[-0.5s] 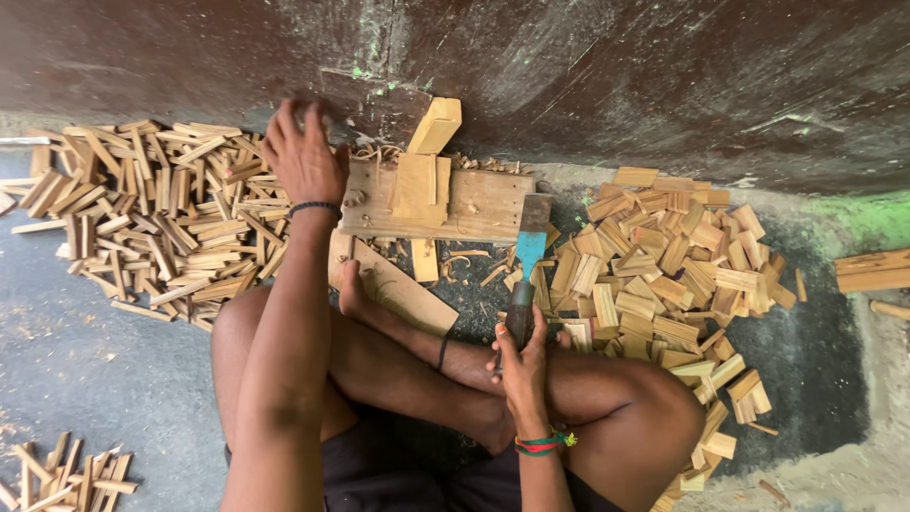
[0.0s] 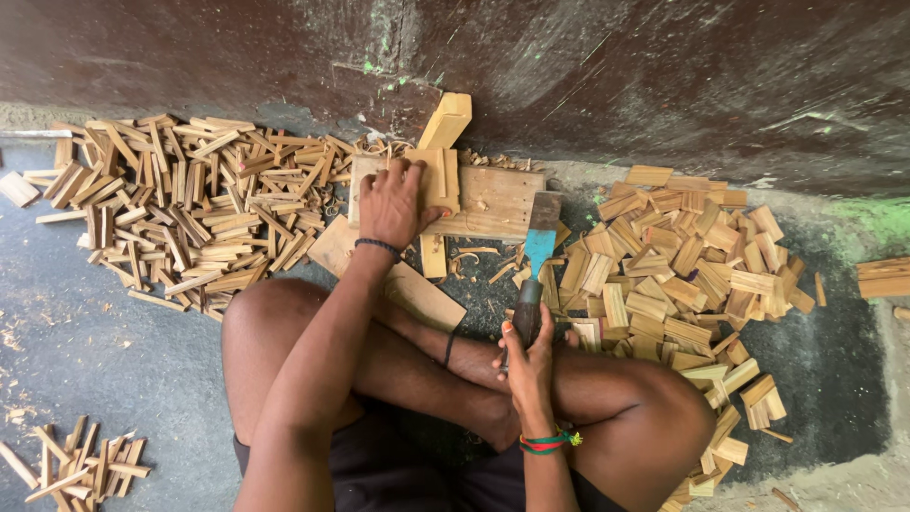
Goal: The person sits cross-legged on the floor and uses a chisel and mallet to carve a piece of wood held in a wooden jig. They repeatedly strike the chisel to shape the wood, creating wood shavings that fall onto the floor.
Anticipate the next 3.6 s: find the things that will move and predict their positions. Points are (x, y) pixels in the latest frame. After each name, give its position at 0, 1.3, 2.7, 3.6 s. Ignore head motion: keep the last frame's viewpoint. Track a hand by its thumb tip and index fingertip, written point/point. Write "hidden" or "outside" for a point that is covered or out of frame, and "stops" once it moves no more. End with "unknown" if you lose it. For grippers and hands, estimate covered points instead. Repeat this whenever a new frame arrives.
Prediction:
wide chisel with blue neck and dark handle: (532, 287) (480, 307) (470, 301) (463, 266)
left hand: (446, 213)/(418, 163) (526, 293)/(499, 286) (517, 284)/(496, 281) (506, 232)/(483, 233)
right hand: (505, 324)/(538, 302) (499, 355)/(498, 326) (480, 352)/(486, 324) (461, 297)/(475, 272)

